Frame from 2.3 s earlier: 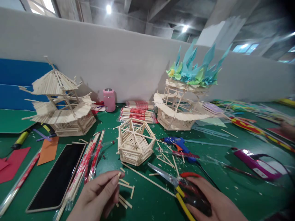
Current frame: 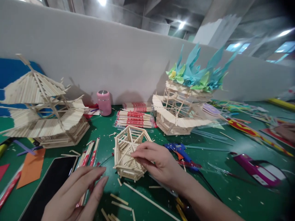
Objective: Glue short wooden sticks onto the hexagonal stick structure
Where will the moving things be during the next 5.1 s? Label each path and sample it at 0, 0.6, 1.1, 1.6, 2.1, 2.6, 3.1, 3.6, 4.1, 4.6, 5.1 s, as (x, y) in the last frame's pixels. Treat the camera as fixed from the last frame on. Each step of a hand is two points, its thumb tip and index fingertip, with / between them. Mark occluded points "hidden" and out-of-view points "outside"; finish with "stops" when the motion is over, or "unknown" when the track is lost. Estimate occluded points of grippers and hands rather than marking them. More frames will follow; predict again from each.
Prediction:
short wooden stick: (131, 156) (115, 166) (115, 166) (114, 168) (110, 173) (111, 173) (111, 170) stops
left hand: (104, 184)/(105, 173) (109, 178)/(110, 169) (109, 179)/(112, 176) (109, 180)/(111, 176) (112, 173)/(114, 170) (113, 173)/(115, 170) (114, 170)/(116, 167) stops
right hand: (139, 157)/(129, 157) (123, 162)/(114, 160) (123, 160)/(119, 161) (123, 164)/(118, 165) (123, 165)/(118, 167) (123, 163)/(119, 168) (124, 164)/(119, 167) (128, 161)/(118, 161) (128, 162)/(119, 159) (127, 164)/(118, 165) (126, 164)/(117, 165)

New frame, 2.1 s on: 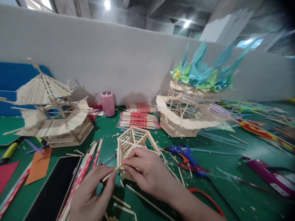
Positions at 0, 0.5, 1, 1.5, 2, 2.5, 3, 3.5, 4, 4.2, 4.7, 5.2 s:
short wooden stick: (112, 174) (113, 174) (113, 171) (114, 171) (115, 170) (114, 171) (115, 172) (116, 169) (117, 167) (116, 167) (110, 166) (112, 168)
left hand: (115, 174)/(117, 171) (115, 174)/(118, 171) (116, 171)/(118, 168) (117, 171)/(119, 167) (118, 171)/(120, 167) (117, 172)/(119, 168) (118, 171)/(120, 166) (119, 171)/(120, 168) (118, 172)/(120, 168) (118, 171)/(118, 166) (115, 167)/(114, 164) (116, 168)/(118, 165)
right hand: (125, 167)/(120, 169) (125, 165)/(121, 170) (126, 166)/(121, 168) (130, 163)/(121, 162) (131, 163)/(121, 160) (129, 166)/(120, 166) (128, 166)/(119, 167) (131, 163)/(120, 157) (137, 176)/(134, 166) (138, 174)/(138, 175) stops

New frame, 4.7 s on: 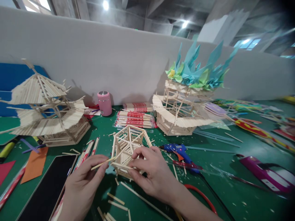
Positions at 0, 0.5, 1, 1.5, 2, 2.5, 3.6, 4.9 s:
short wooden stick: (104, 163) (105, 164) (107, 166) (109, 165) (104, 164) (102, 168) (106, 166) (110, 165)
left hand: (108, 164)/(108, 161) (109, 165)/(111, 161) (110, 168)/(112, 164) (109, 168)/(111, 164) (107, 164)/(109, 162) (103, 169)/(106, 164) (107, 169)/(109, 164) (110, 168)/(112, 164)
right hand: (131, 169)/(130, 172) (131, 169)/(130, 172) (130, 169)/(129, 172) (131, 171)/(130, 172) (131, 170)/(128, 171) (129, 171)/(128, 171) (129, 170)/(128, 170) (179, 150)/(178, 148)

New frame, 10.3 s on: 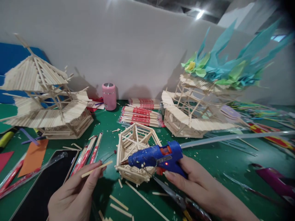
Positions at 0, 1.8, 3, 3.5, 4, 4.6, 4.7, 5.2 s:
right hand: (165, 169)/(154, 162) (163, 171)/(169, 184) (162, 171)/(171, 184) (163, 169)/(165, 176) (164, 169)/(164, 174) (163, 167)/(164, 174) (164, 167)/(163, 171) (162, 167)/(161, 172)

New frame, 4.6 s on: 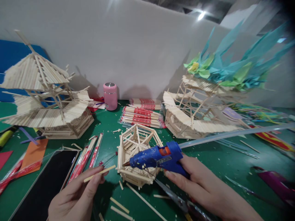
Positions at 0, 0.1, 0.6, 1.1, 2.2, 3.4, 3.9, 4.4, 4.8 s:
short wooden stick: (100, 174) (100, 174) (100, 174) (104, 172) (115, 172) (114, 174) stops
blue hot glue gun: (161, 158) (161, 157) (160, 158) (161, 157) (168, 153) (167, 154) (167, 155) (165, 156) (164, 156)
left hand: (97, 173)/(96, 169) (96, 173)/(97, 169) (97, 173)/(96, 170) (101, 171)/(102, 167) (115, 173)/(117, 169) (113, 176)/(117, 173) (115, 182)/(119, 175) stops
right hand: (166, 170)/(167, 177) (167, 170)/(166, 174) (165, 170)/(163, 175) (167, 169)/(165, 172) (172, 166)/(165, 165) (172, 169)/(164, 166) (173, 170)/(163, 167) (171, 170)/(162, 166) (171, 171)/(161, 165)

